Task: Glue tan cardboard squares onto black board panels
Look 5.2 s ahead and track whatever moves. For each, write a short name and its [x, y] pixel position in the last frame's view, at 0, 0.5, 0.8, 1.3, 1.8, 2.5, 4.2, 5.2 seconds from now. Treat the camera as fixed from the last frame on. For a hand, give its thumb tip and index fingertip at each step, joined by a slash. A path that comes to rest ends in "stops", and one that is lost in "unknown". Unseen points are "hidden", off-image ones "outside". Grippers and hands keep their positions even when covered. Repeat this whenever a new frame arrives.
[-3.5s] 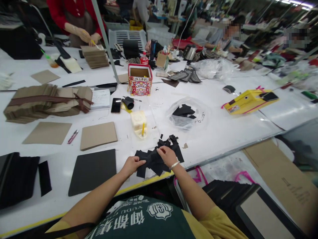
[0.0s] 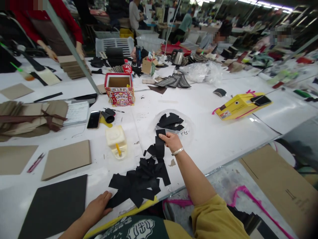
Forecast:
yellow-handled glue brush: [118, 149] [118, 149] [118, 149] [118, 149] [118, 149] [118, 149] [120, 154] [46, 155]
bunch of black fabric strips: [158, 146] [110, 182] [92, 197] [105, 198] [132, 183] [137, 181] stops
left hand: [110, 209]/[112, 197] [102, 198]/[108, 190] [68, 207]/[81, 207] [77, 218]/[87, 207] [116, 190]/[115, 186] [23, 237]/[21, 226] [13, 207]/[22, 199] [60, 179]/[63, 166]
right hand: [160, 134]/[165, 140] [97, 178]/[109, 185] [84, 198]/[93, 203] [102, 193]/[106, 198] [143, 166]/[146, 168] [104, 207]/[104, 195] [107, 157]/[111, 156] [32, 159]/[33, 159]

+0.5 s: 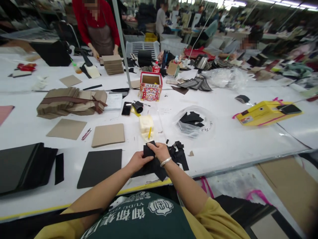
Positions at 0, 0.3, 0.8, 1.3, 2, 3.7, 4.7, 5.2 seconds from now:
yellow-handled glue brush: [150, 133] [150, 133] [150, 133] [150, 133] [150, 133] [152, 137] [97, 129] [112, 134]
bunch of black fabric strips: [151, 153] [135, 162] [140, 168] [156, 164] [159, 164] stops
left hand: [152, 157]/[152, 156] [128, 160]/[132, 165] [132, 169]/[134, 166] [149, 162]/[147, 161] [87, 179]/[85, 172] [82, 158]/[85, 155] [107, 148]/[108, 140] [106, 146]/[108, 140]
right hand: [149, 144]/[155, 151] [138, 156]/[142, 162] [145, 159]/[145, 164] [170, 149]/[171, 152] [141, 172]/[141, 164] [145, 136]/[146, 137] [91, 129]/[91, 130] unknown

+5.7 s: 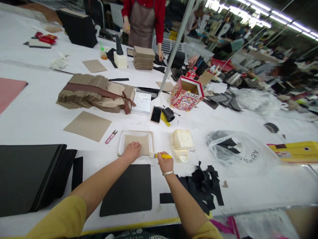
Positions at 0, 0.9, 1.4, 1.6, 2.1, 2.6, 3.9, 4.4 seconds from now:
yellow-handled glue brush: [162, 156] [152, 159] [156, 174] [155, 191] [151, 187] [151, 183] [148, 179] [143, 181]
tan cardboard square: [136, 143] [124, 137] [125, 167] [128, 187] [128, 185] [127, 184] [126, 185] [127, 187]
left hand: [140, 154]/[141, 148] [117, 150]/[114, 147] [91, 178]/[94, 173] [102, 195]/[104, 196] [104, 192]/[104, 196] [105, 191]/[104, 196] [103, 188]/[112, 174] [119, 196]/[122, 179]
right hand: [159, 152]/[158, 155] [148, 156]/[148, 154] [149, 173]/[151, 170] [152, 188]/[151, 185] [148, 184]/[148, 183] [149, 183]/[148, 182] [148, 181]/[146, 176] [138, 179]/[139, 171]

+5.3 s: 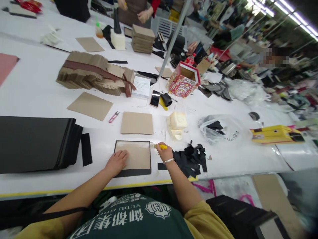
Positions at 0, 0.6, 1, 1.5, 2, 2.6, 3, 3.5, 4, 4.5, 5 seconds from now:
yellow-handled glue brush: [160, 147] [165, 163] [159, 160] [154, 149] [150, 143] [149, 143] [149, 143] [152, 143] [149, 150] [134, 151] [133, 154]
black board panel: [29, 143] [29, 143] [29, 143] [29, 143] [29, 143] [29, 143] [29, 143] [29, 143] [29, 143] [29, 142] [92, 152]
black fabric strip: [166, 166] [167, 164] [155, 160] [136, 148] [133, 144] stops
left hand: [124, 164]/[129, 155] [126, 163]/[131, 155] [152, 160]/[151, 163] [122, 147]/[123, 151] [119, 143]/[118, 147] unknown
right hand: [158, 145]/[158, 147] [165, 164]/[162, 163] [157, 161]/[155, 158] [150, 149]/[152, 147] [146, 143]/[149, 141] [148, 142]/[148, 141] [147, 143]/[148, 141] [148, 142]/[149, 139] [150, 151]/[147, 148] [131, 153]/[130, 146] [122, 157]/[128, 150]

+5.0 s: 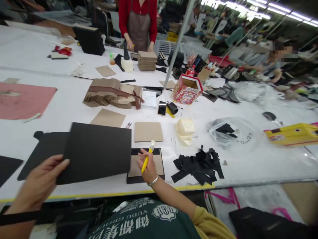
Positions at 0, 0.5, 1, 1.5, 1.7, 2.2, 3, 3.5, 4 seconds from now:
yellow-handled glue brush: [148, 158] [165, 163] [164, 135] [144, 123] [149, 118] [165, 131] [171, 142] [169, 147] [166, 161]
tan cardboard square: [149, 131] [149, 131] [149, 131] [149, 131] [149, 131] [149, 131] [143, 124] [142, 144] [146, 164]
black board panel: [111, 160] [145, 165] stops
right hand: [139, 161]/[143, 155] [162, 161]/[163, 161] [163, 134]/[160, 134] [142, 123]/[142, 125] [147, 118]/[147, 120] [163, 131]/[161, 129] [168, 141]/[167, 139] [163, 145]/[165, 145] [163, 159]/[163, 160]

